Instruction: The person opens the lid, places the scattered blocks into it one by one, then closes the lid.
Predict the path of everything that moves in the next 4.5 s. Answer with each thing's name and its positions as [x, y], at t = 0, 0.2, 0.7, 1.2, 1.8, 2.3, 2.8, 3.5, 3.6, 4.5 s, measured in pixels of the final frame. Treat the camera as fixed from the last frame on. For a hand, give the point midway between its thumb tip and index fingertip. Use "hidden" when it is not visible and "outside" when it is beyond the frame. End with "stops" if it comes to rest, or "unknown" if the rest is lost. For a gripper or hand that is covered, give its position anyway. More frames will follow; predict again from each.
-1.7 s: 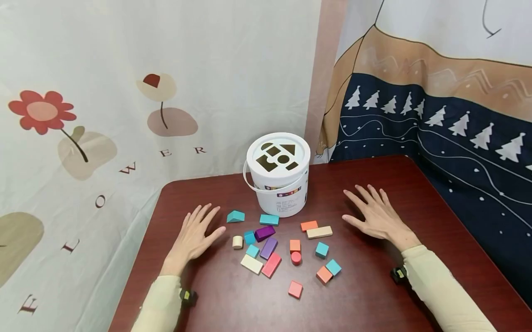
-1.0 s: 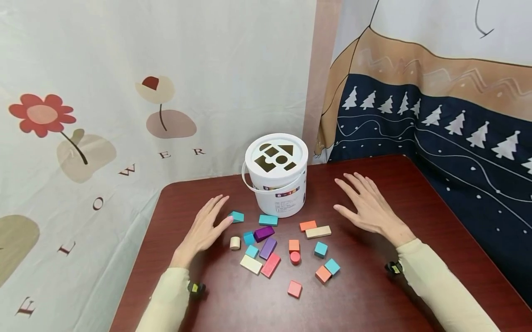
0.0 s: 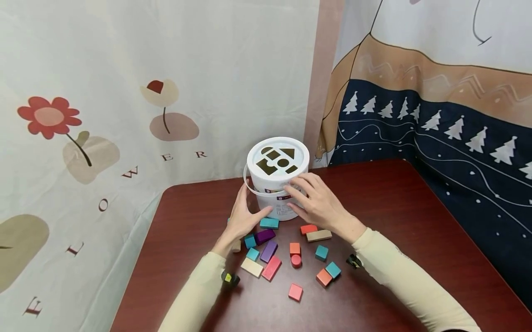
white plastic bucket: [279, 192] [280, 192] [279, 192] [278, 192] [278, 191] [279, 191] [278, 192] [280, 190] [281, 188] [337, 191]
white shape-sorter lid: [278, 159] [278, 159] [278, 159] [278, 159] [278, 159] [278, 159] [278, 159] [279, 158] [280, 156] [341, 159]
left hand: [251, 192] [254, 191] [257, 187] [257, 186] [257, 186] [257, 186] [257, 186] [259, 185] [260, 183] [311, 182]
right hand: [280, 197] [278, 195] [277, 189] [282, 172] [290, 150] [279, 143] [277, 141] [286, 139] [289, 138] [360, 142]

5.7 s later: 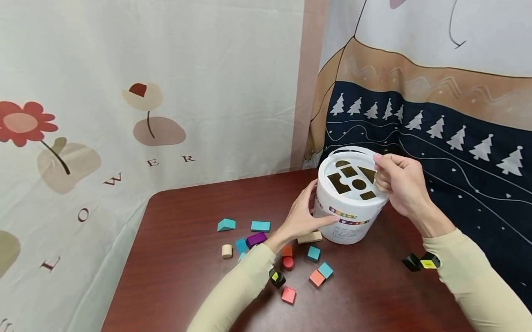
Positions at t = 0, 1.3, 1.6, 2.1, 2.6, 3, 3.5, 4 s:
left hand: [321, 197] [321, 198] [320, 198] [320, 197] [320, 197] [316, 191] [341, 195] [346, 206]
right hand: [370, 164] [386, 156] [387, 162] [384, 177] [377, 188] [372, 195] stops

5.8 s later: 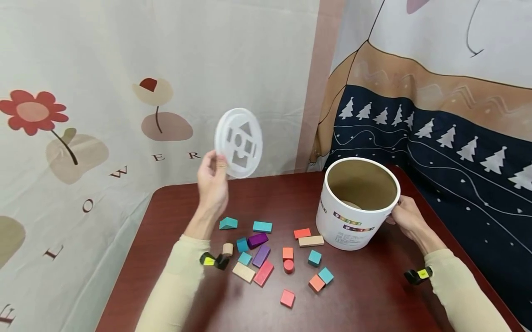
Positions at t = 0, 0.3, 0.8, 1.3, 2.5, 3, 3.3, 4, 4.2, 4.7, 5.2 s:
white shape-sorter lid: [239, 143] [197, 156] [177, 184] [173, 197] [179, 207] stops
left hand: [217, 150] [171, 162] [148, 186] [142, 197] [148, 212] [153, 216] [152, 218] [170, 207] [195, 210] [222, 220] [223, 225]

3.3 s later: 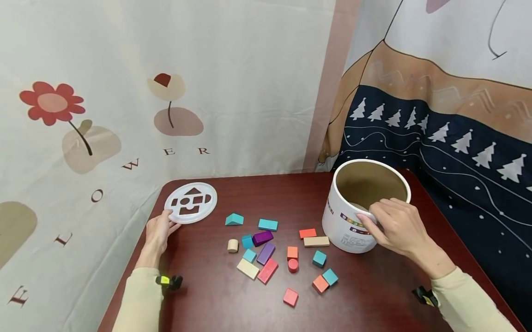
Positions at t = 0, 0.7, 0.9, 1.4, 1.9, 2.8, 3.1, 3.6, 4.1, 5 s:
teal triangular block: [234, 219] [234, 219] [234, 219] [234, 219] [234, 220] [238, 213] [247, 203] [271, 189] [311, 176] [359, 179]
left hand: [161, 211] [178, 201] [203, 205] [229, 216] [230, 221] [231, 213] [240, 205] [264, 190] [304, 178] [355, 179]

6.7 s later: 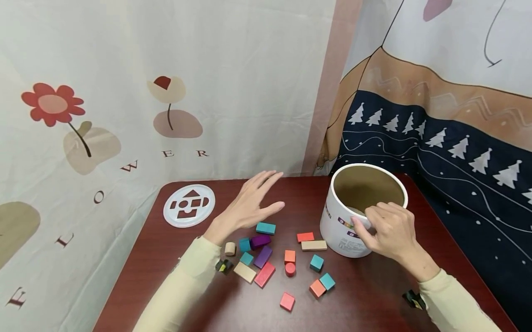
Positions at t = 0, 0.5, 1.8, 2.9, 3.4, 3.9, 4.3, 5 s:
teal rectangular block: [266, 228] [266, 228] [268, 227] [276, 192] [301, 175] [335, 171] [355, 176] hidden
left hand: [276, 189] [259, 212] [266, 229] [275, 190] [300, 173] [336, 170] [356, 175] [363, 179]

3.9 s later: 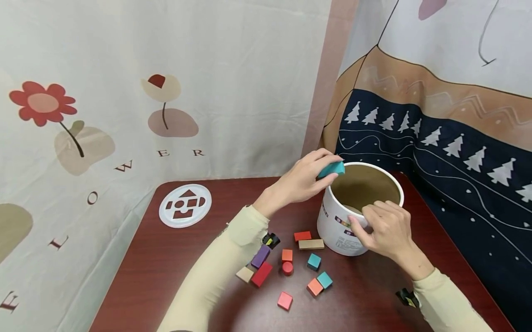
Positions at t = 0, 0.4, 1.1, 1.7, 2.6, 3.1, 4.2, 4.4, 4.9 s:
teal rectangular block: [332, 171] [352, 175] hidden hidden hidden hidden hidden hidden hidden
natural wood cylinder block: [227, 248] [227, 248] [227, 248] [227, 248] [227, 248] [227, 248] [227, 245] [231, 235] [259, 209]
left hand: [333, 169] [352, 174] [359, 178] [349, 176] [258, 202] [230, 235] [224, 245] [227, 236] [256, 211]

